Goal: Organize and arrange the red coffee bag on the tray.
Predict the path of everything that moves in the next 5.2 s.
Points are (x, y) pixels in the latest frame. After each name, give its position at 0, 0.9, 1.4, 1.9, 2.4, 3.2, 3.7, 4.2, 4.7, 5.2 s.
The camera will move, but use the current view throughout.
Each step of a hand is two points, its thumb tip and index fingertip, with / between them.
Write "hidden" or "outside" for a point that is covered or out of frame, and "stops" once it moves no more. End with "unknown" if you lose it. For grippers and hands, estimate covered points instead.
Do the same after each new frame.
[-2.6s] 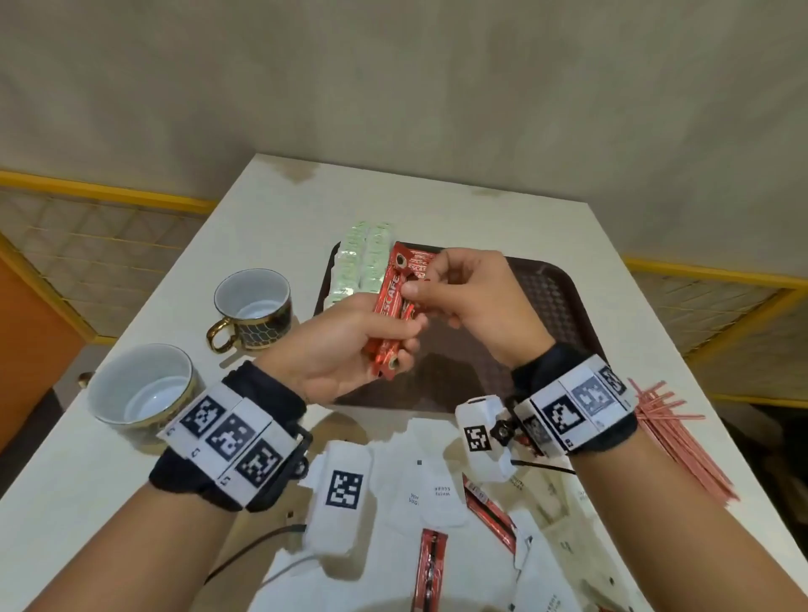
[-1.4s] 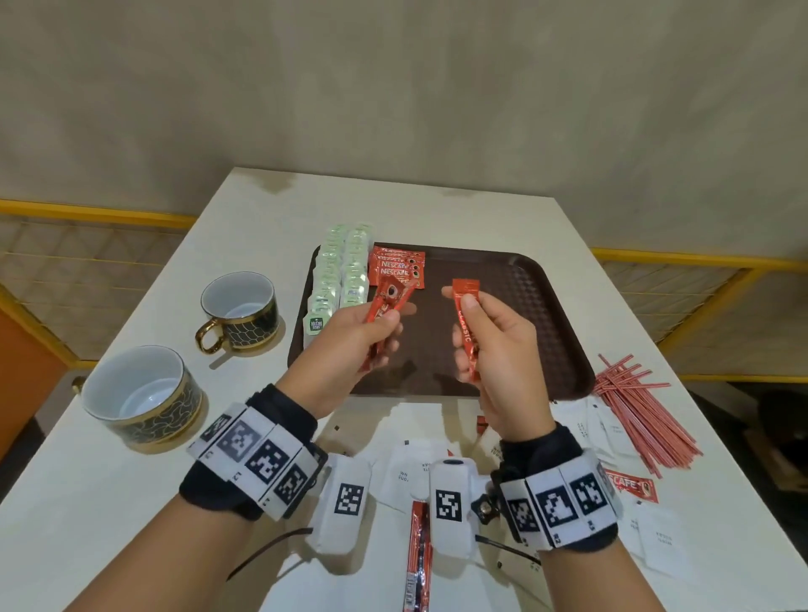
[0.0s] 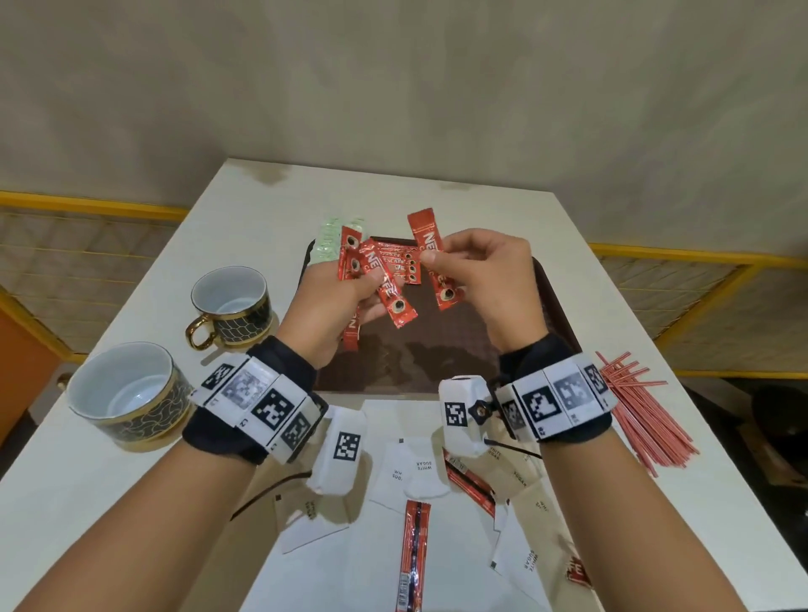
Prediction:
small bunch of red coffee sachets: (351, 284) (342, 286) (348, 282) (307, 286) (312, 288) (302, 292) (305, 297) (312, 309) (348, 286) (351, 308)
red Nescafe coffee sachet: (433, 259) (416, 299) (406, 300) (399, 273) (391, 284) stops
left hand: (379, 269)/(386, 262) (371, 266)/(379, 261) (372, 268)/(375, 263) (332, 274)/(337, 265) (335, 287)/(341, 272) (327, 285)/(331, 276) (328, 285)/(331, 275) (331, 281)/(334, 280) (346, 262)/(375, 258) (356, 296)/(372, 302)
right hand: (425, 253)/(432, 251) (402, 291)/(415, 294) (389, 292)/(402, 293) (403, 282)/(399, 262) (397, 295)/(401, 280) (391, 295)/(392, 278) (393, 286)/(384, 272) (391, 281)/(391, 274) (355, 303)/(364, 301) (417, 302)/(389, 289)

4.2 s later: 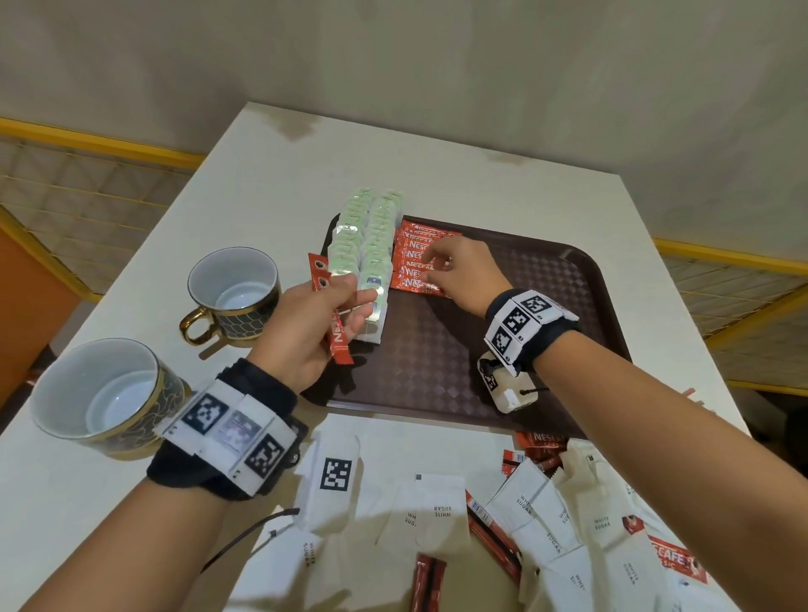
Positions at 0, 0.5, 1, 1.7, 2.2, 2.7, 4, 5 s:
small bunch of red coffee sachets: (330, 309) (375, 289) (376, 315) (426, 351) (429, 361) (426, 298) (423, 300) (428, 315)
red coffee sachet with black seam: (427, 586) (427, 586) (427, 586) (427, 586) (427, 586) (427, 586) (427, 586) (439, 557)
red coffee sachet with black seam: (494, 536) (494, 536) (494, 536) (494, 536) (494, 536) (494, 536) (494, 536) (485, 571)
left hand: (354, 278)/(358, 275) (376, 263)/(411, 257) (383, 304)/(401, 310) (433, 397)/(466, 380) (427, 391)/(439, 363) (366, 348)/(359, 307) (355, 358)/(350, 322) (407, 554)/(431, 567)
right hand: (424, 274)/(424, 265) (382, 315)/(392, 312) (459, 323)/(426, 305) (452, 352)/(447, 324) (457, 351)/(455, 341) (451, 302)/(456, 296) (430, 289)/(421, 270) (468, 515)/(478, 525)

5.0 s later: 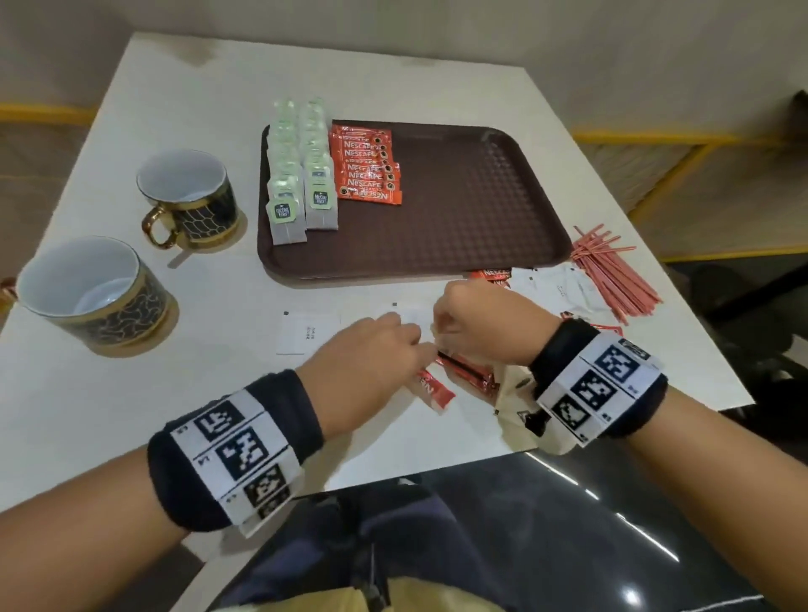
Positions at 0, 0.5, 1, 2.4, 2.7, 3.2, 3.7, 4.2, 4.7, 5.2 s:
red coffee sachet with black seam: (428, 386) (381, 218) (503, 239) hidden hidden hidden hidden hidden hidden hidden
red coffee sachet with black seam: (465, 371) (453, 268) hidden hidden hidden hidden hidden hidden hidden hidden
red Nescafe coffee sachet: (573, 404) (573, 404) (573, 404) (504, 370) (512, 323) hidden hidden hidden hidden hidden
large bunch of red coffee sachets: hidden hidden hidden (381, 321) (451, 309) (495, 254) (496, 294) (476, 328) (468, 352) (452, 228)
red coffee sachet with black seam: hidden hidden hidden hidden hidden hidden hidden (530, 340) (513, 331) (503, 261)
left hand: (400, 359)/(421, 365) (420, 227)/(385, 228) (520, 262)/(504, 282) (400, 310)/(422, 306) (474, 273)/(480, 304) (518, 265)/(498, 281) (500, 336)/(485, 290) (484, 362)/(484, 299) (479, 363)/(481, 329) (507, 221)/(472, 239)
right hand: (442, 331)/(452, 339) (448, 253)/(451, 262) (569, 318)/(566, 283) (518, 384)/(520, 370) (516, 327)/(516, 346) (557, 282)/(543, 258) (542, 324)/(536, 289) (518, 333)/(509, 283) (522, 340)/(538, 329) (510, 253)/(510, 262)

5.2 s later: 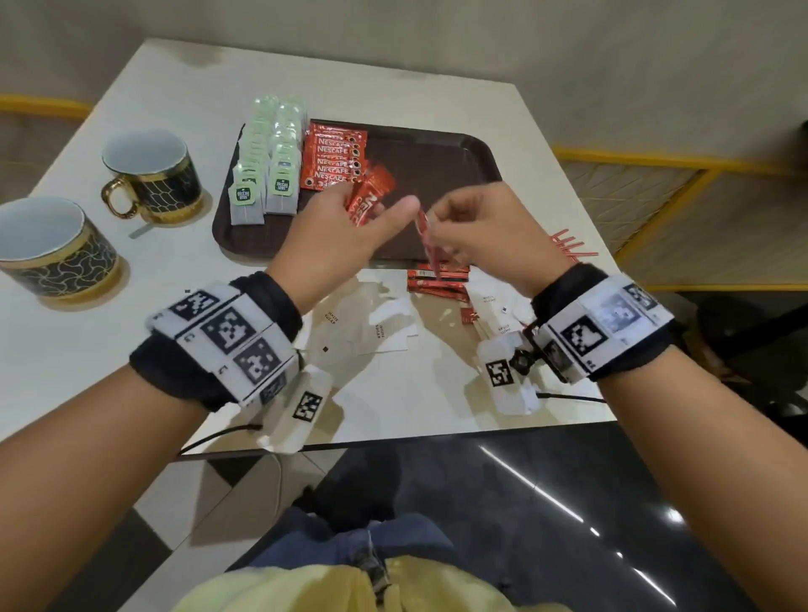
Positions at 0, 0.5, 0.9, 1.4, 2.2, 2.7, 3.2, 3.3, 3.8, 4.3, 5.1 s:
red Nescafe coffee sachet: (541, 326) (541, 326) (541, 326) (541, 326) (541, 326) (541, 326) (541, 326) (541, 326) (547, 321) (552, 317) (442, 236)
large bunch of red coffee sachets: (366, 202) (324, 231) (319, 233) (326, 248) (360, 184) (394, 205) (361, 201) (342, 177) (329, 195) (408, 233) (402, 230)
few red coffee sachets: (438, 281) (436, 280) (436, 276) (422, 283) (412, 153) (419, 161) (386, 164) hidden hidden hidden hidden
left hand: (415, 196)/(390, 216) (347, 195)/(352, 224) (344, 197)/(348, 221) (364, 211)/(354, 240) (412, 187)/(385, 170) (417, 226)/(411, 230) (386, 132)/(404, 165) (394, 149)/(395, 176) (357, 160)/(351, 175) (448, 213)/(439, 223) (440, 206)/(429, 205)
right hand: (430, 233)/(433, 243) (452, 283)/(455, 271) (443, 308)/(444, 256) (431, 300)/(425, 278) (401, 157)/(375, 155) (416, 164)/(394, 161) (378, 198)/(372, 208) (359, 214)/(347, 214) (511, 288)/(497, 259) (558, 320)/(561, 319) (477, 302)/(474, 292)

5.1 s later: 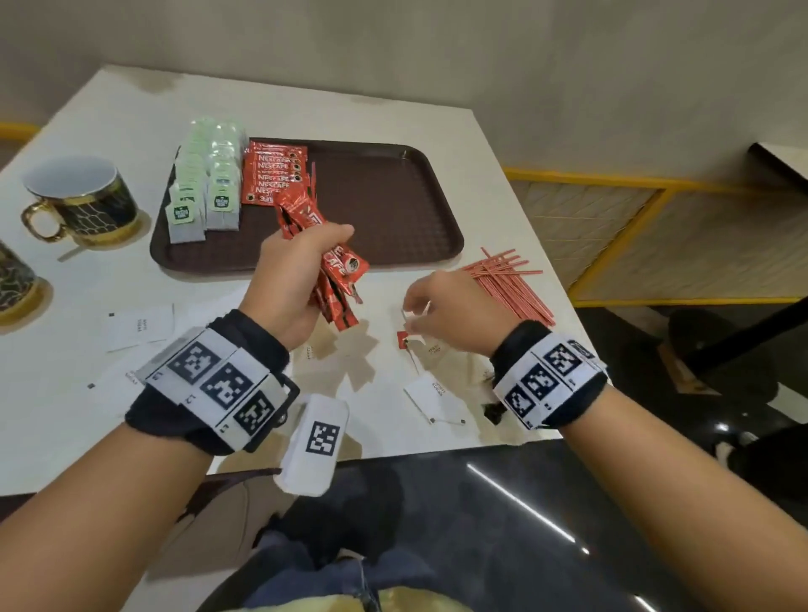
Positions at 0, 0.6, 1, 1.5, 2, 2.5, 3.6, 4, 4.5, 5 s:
red Nescafe coffee sachet: (338, 259) (223, 276) (163, 267) (146, 249) hidden hidden hidden hidden hidden hidden
large bunch of red coffee sachets: (317, 252) (259, 267) (231, 267) (227, 260) (202, 248) (137, 226) (193, 184) (158, 178) (144, 175) (111, 165)
red coffee sachet with black seam: (403, 339) (399, 339) (400, 338) (346, 293) (268, 229) (169, 221) hidden hidden hidden hidden
red Nescafe coffee sachet: hidden hidden hidden hidden hidden hidden (260, 178) (228, 183) (177, 185) (233, 151)
left hand: (355, 228)/(342, 228) (290, 235)/(278, 234) (260, 231)/(253, 231) (256, 226)/(249, 225) (239, 202)/(253, 217) (171, 198)/(185, 196) (225, 145)/(236, 150) (177, 134)/(196, 139) (135, 121)/(169, 132) (146, 104)/(161, 135)
right hand: (408, 322)/(407, 312) (401, 319)/(397, 321) (411, 355)/(402, 330) (382, 317)/(396, 322) (284, 190)/(272, 198) (306, 255)/(303, 250) (250, 187)/(264, 178) (232, 189)/(228, 197) (170, 175)/(163, 187) (230, 149)/(234, 161)

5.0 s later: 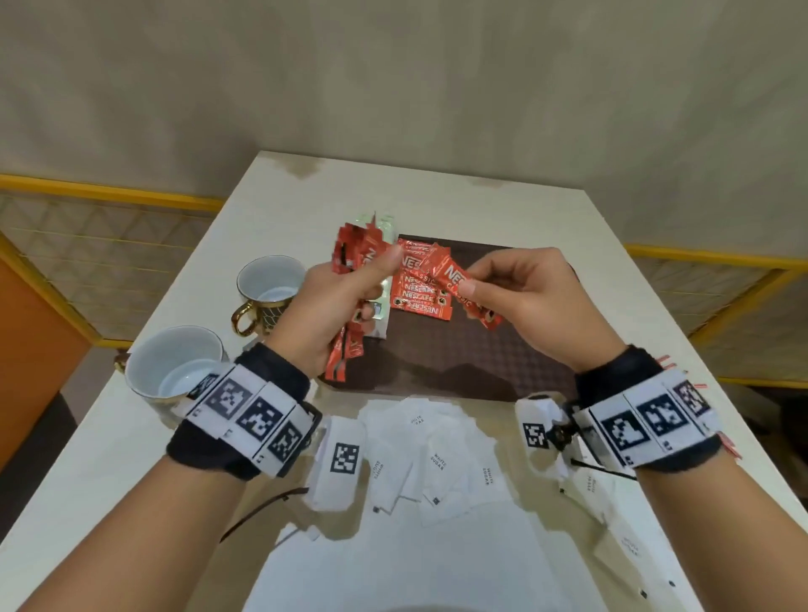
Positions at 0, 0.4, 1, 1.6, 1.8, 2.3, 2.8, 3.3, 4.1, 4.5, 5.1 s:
large bunch of red coffee sachets: (352, 297) (357, 303) (351, 305) (317, 310) (319, 310) (322, 313) (321, 318) (328, 312) (395, 323) (406, 334) (406, 333)
red Nescafe coffee sachet: (462, 286) (470, 286) (454, 302) (419, 309) (417, 307) (423, 312) (422, 313) (409, 314) hidden hidden hidden
red Nescafe coffee sachet: hidden hidden hidden hidden hidden hidden hidden hidden (419, 304) (436, 306) (464, 292)
left hand: (400, 248)/(391, 266) (406, 274)/(401, 276) (394, 277)/(396, 282) (356, 277)/(358, 282) (357, 278)/(360, 284) (358, 281)/(358, 287) (356, 283)/(355, 287) (359, 264)/(362, 289) (434, 298)/(441, 293) (439, 296)/(458, 307) (446, 286)/(456, 299)
right hand: (460, 285)/(461, 296) (471, 288)/(472, 292) (458, 305)/(460, 305) (428, 309)/(426, 305) (427, 311)/(423, 300) (420, 307)/(419, 295) (436, 298)/(417, 287) (419, 320)/(423, 313) (420, 276)/(418, 291) (452, 274)/(437, 293) (497, 262)/(479, 288)

